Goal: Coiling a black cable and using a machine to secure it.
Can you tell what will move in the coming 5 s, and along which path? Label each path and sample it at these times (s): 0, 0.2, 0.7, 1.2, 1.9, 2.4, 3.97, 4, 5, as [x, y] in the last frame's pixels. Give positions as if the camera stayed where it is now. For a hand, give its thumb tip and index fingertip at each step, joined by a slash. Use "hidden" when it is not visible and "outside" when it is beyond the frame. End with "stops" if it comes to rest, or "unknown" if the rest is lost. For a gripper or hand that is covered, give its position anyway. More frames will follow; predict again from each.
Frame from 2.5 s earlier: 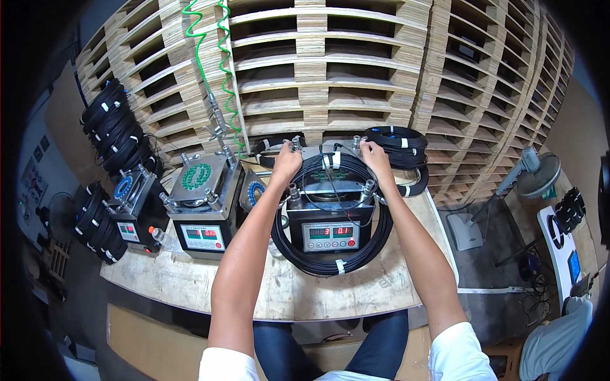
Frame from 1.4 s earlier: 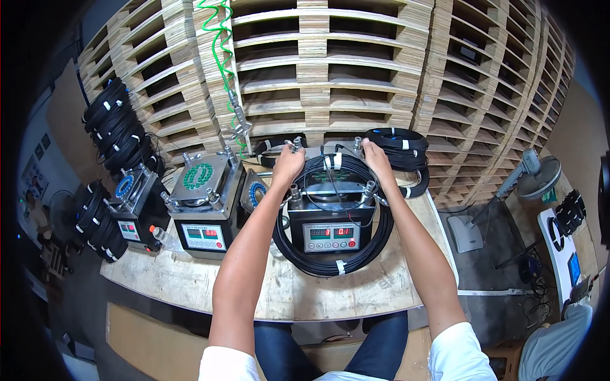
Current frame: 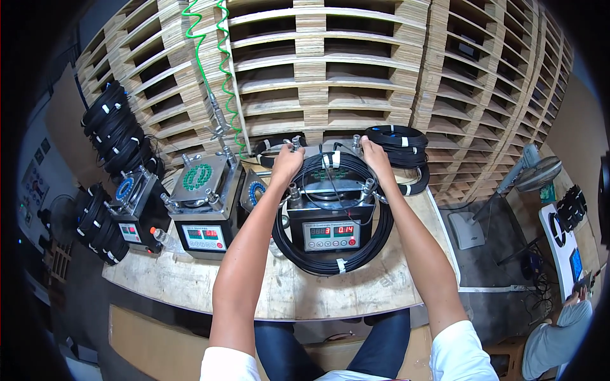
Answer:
right hand: [363, 136]/[361, 146] [364, 136]/[360, 145] [365, 137]/[361, 145] [368, 134]/[365, 135] [367, 133]/[363, 132] [366, 133]/[360, 134] [362, 136]/[359, 139] [362, 136]/[359, 139] [361, 139]/[365, 137]

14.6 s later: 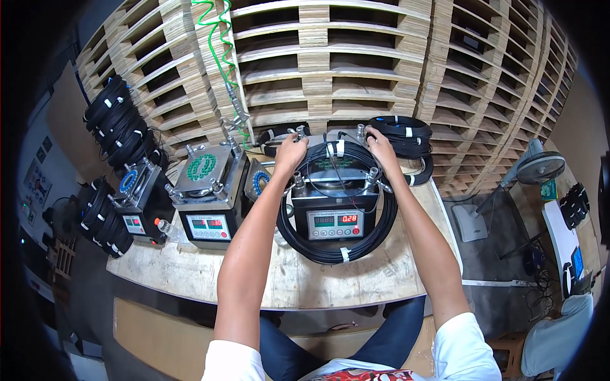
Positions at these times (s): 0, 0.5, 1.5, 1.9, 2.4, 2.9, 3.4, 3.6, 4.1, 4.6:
right hand: [368, 137]/[367, 128] [368, 135]/[366, 129] [364, 134]/[363, 129] [366, 131]/[368, 127] [363, 132]/[362, 127] [367, 130]/[367, 124] [369, 129]/[367, 131] [365, 123]/[366, 135] [369, 124]/[361, 126] [367, 121]/[373, 117]

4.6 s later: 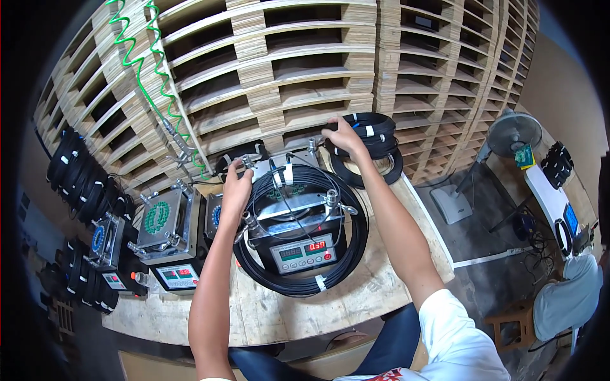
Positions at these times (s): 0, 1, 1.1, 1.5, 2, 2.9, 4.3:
metal clamp with lever: [245, 163] [255, 155] [252, 157] [262, 153] [266, 151] [250, 157] [250, 157]
left hand: [254, 169]/[243, 159] [243, 151]/[252, 155] [243, 148]/[250, 155] [244, 148]/[251, 151] [248, 145]/[273, 153] [246, 237]/[241, 228] [258, 231]/[235, 204]
right hand: [322, 128]/[329, 122] [342, 162]/[344, 141] [342, 164]/[345, 140] [348, 165]/[355, 138] [346, 168]/[350, 141] [350, 166]/[346, 149] [348, 199]/[354, 202]

